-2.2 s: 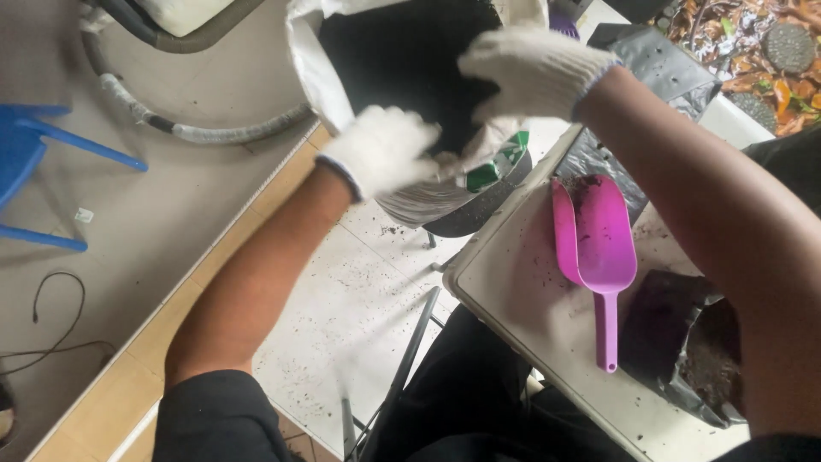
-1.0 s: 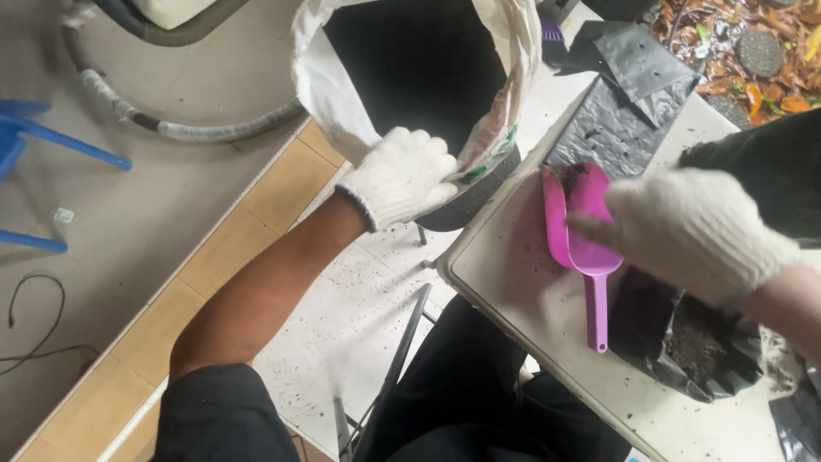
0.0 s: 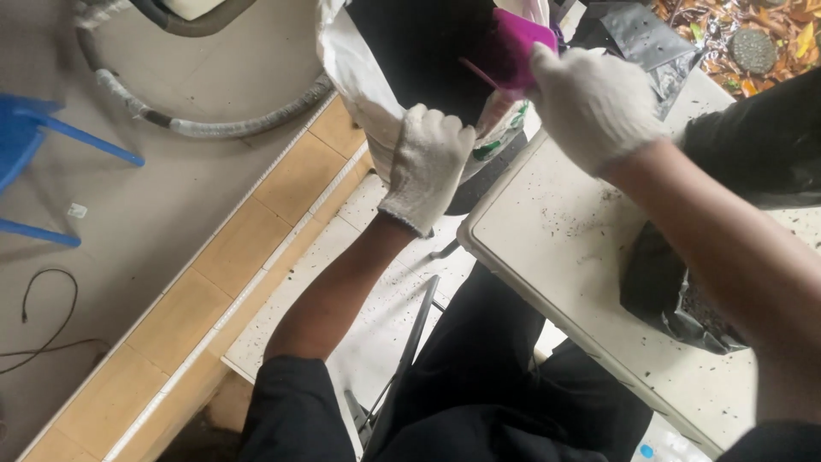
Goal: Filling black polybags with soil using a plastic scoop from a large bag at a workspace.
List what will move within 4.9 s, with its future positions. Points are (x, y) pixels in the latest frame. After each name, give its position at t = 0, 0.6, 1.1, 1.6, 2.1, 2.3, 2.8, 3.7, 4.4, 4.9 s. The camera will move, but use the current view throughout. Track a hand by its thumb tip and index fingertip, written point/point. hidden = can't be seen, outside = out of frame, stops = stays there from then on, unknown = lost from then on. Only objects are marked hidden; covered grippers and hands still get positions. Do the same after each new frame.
pink-purple plastic scoop: (516, 54) (477, 25) (460, 29) (452, 52) (467, 30) (463, 31) (433, 45) (456, 53) (767, 169) (719, 292)
large white sack of soil: (430, 71) (434, 78) (432, 74) (431, 78) (428, 71) (428, 73) (426, 70) (415, 63) (415, 54) (415, 54)
left hand: (444, 138)/(452, 146) (446, 141)/(460, 147) (453, 142)/(463, 146) (455, 139)/(462, 150) (464, 138)/(461, 150) (460, 139)/(461, 151) (460, 142)/(473, 141) (498, 180)/(481, 138) (699, 214)/(696, 221) (745, 229)/(730, 234)
right hand: (530, 76)/(551, 69) (481, 50)/(494, 58) (463, 54)/(472, 58) (470, 69)/(478, 69) (470, 63)/(482, 63) (462, 59)/(482, 50) (435, 60)/(462, 61) (462, 80)/(466, 86) (796, 241)/(766, 198) (815, 342)/outside

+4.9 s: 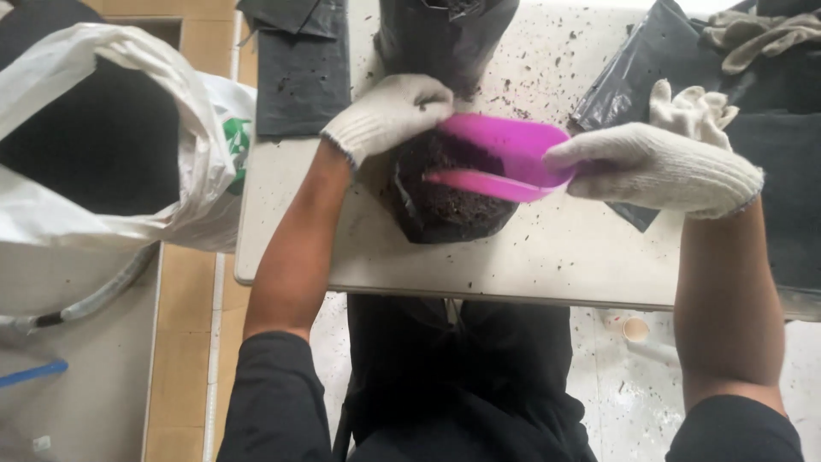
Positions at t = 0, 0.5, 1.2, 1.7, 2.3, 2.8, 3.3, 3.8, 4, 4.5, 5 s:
pink-purple plastic scoop: (513, 159) (477, 151) (520, 164) (516, 153) (513, 163) (534, 146) (565, 163) (568, 156) (551, 155) (522, 152) (530, 152)
left hand: (447, 110)/(451, 118) (403, 92)/(406, 98) (450, 115)/(463, 110) (424, 120)/(467, 107) (429, 155)/(427, 143) (420, 119)/(466, 99) (451, 156)/(446, 155) (435, 149)/(423, 163) (430, 135)/(421, 155) (431, 124)/(433, 124) (431, 101)/(465, 103)
right hand: (610, 146)/(666, 89) (582, 187)/(515, 166) (593, 139)/(586, 138) (595, 118)/(577, 152) (596, 135)/(573, 140) (617, 109)/(593, 139) (594, 131)/(602, 144) (589, 134)/(602, 132) (624, 104)/(611, 136) (613, 126)/(593, 125) (620, 125)/(599, 123)

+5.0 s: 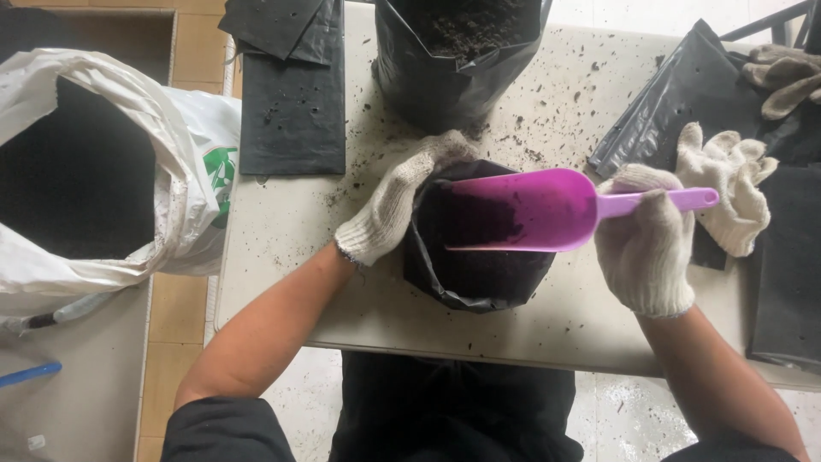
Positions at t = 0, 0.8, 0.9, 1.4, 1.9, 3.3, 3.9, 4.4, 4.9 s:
pink-purple plastic scoop: (544, 210) (540, 216) (544, 214) (550, 213) (548, 210) (578, 206) (574, 213) (525, 219) (586, 203)
left hand: (435, 150)/(473, 149) (421, 154)/(465, 135) (423, 155)/(464, 134) (421, 157)/(464, 137) (425, 163)/(466, 141) (400, 148)/(467, 149) (415, 149)/(469, 142) stops
right hand: (650, 194)/(626, 186) (649, 200)/(620, 185) (651, 200)/(627, 185) (657, 197)/(631, 182) (659, 195)/(637, 184) (618, 185)/(630, 207) (689, 193)/(662, 192) (633, 211)/(607, 192) (679, 179)/(697, 156)

